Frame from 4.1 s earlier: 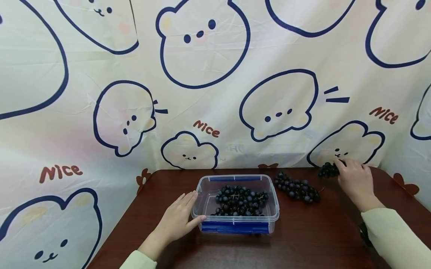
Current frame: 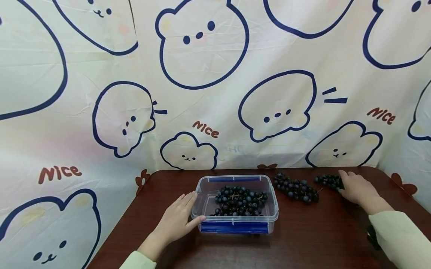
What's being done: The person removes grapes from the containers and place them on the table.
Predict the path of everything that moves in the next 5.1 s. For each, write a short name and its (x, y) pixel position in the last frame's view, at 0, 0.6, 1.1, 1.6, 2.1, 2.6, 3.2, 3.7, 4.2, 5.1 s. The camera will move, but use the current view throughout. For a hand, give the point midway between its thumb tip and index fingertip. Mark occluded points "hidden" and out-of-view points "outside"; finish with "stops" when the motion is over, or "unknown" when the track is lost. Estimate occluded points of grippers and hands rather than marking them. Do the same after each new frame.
right hand: (336, 182) (333, 176) (322, 174) (305, 172) (283, 173) (264, 175) (244, 182) (232, 193) (226, 199) (222, 207)

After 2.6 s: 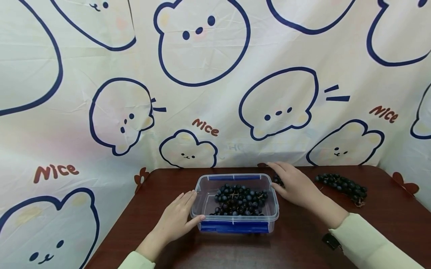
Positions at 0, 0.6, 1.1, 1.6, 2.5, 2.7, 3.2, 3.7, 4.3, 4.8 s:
right hand: (265, 174) (244, 181) (232, 192) (226, 199) (222, 206) stops

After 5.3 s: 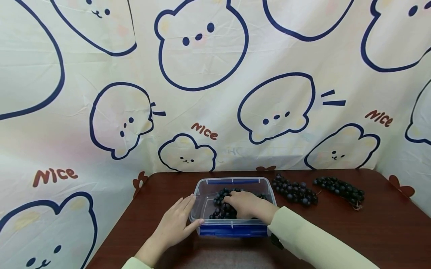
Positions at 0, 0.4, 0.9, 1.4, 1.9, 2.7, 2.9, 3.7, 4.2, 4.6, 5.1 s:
bunch of dark purple grapes: (232, 213) (232, 211) (231, 207) (234, 203) (237, 199) (239, 196) (240, 195) (245, 191) (253, 180) (261, 176) (273, 175)
right hand: (225, 209) (227, 206) (228, 202) (230, 194) (229, 188) (228, 185) (229, 184) (229, 178) (238, 171) (247, 170) (259, 168)

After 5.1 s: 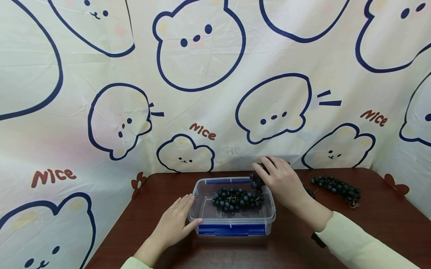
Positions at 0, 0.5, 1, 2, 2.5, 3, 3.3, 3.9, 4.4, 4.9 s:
bunch of dark purple grapes: (271, 174) (283, 177) (296, 181) (316, 197) (316, 209) (313, 217) (310, 220) (307, 220) stops
right hand: (256, 167) (268, 167) (281, 169) (301, 185) (303, 200) (298, 208) (296, 210) (293, 209) (292, 210) (292, 213)

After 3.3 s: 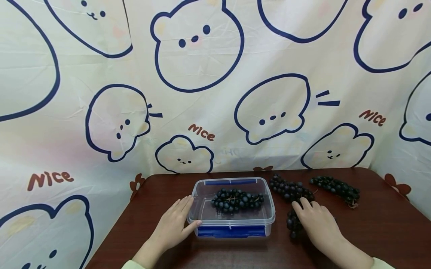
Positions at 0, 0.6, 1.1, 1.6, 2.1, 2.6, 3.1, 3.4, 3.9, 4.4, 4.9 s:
right hand: (296, 211) (293, 210) (292, 211) (291, 214) (290, 214) (290, 215) (290, 215) (290, 213) (288, 211) (283, 202) (276, 191)

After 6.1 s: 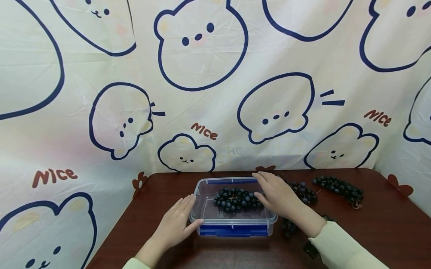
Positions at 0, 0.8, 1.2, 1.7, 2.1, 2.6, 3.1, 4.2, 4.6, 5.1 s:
right hand: (249, 184) (234, 190) (232, 192) (230, 195) (229, 197) (230, 200) (231, 201) (232, 199) stops

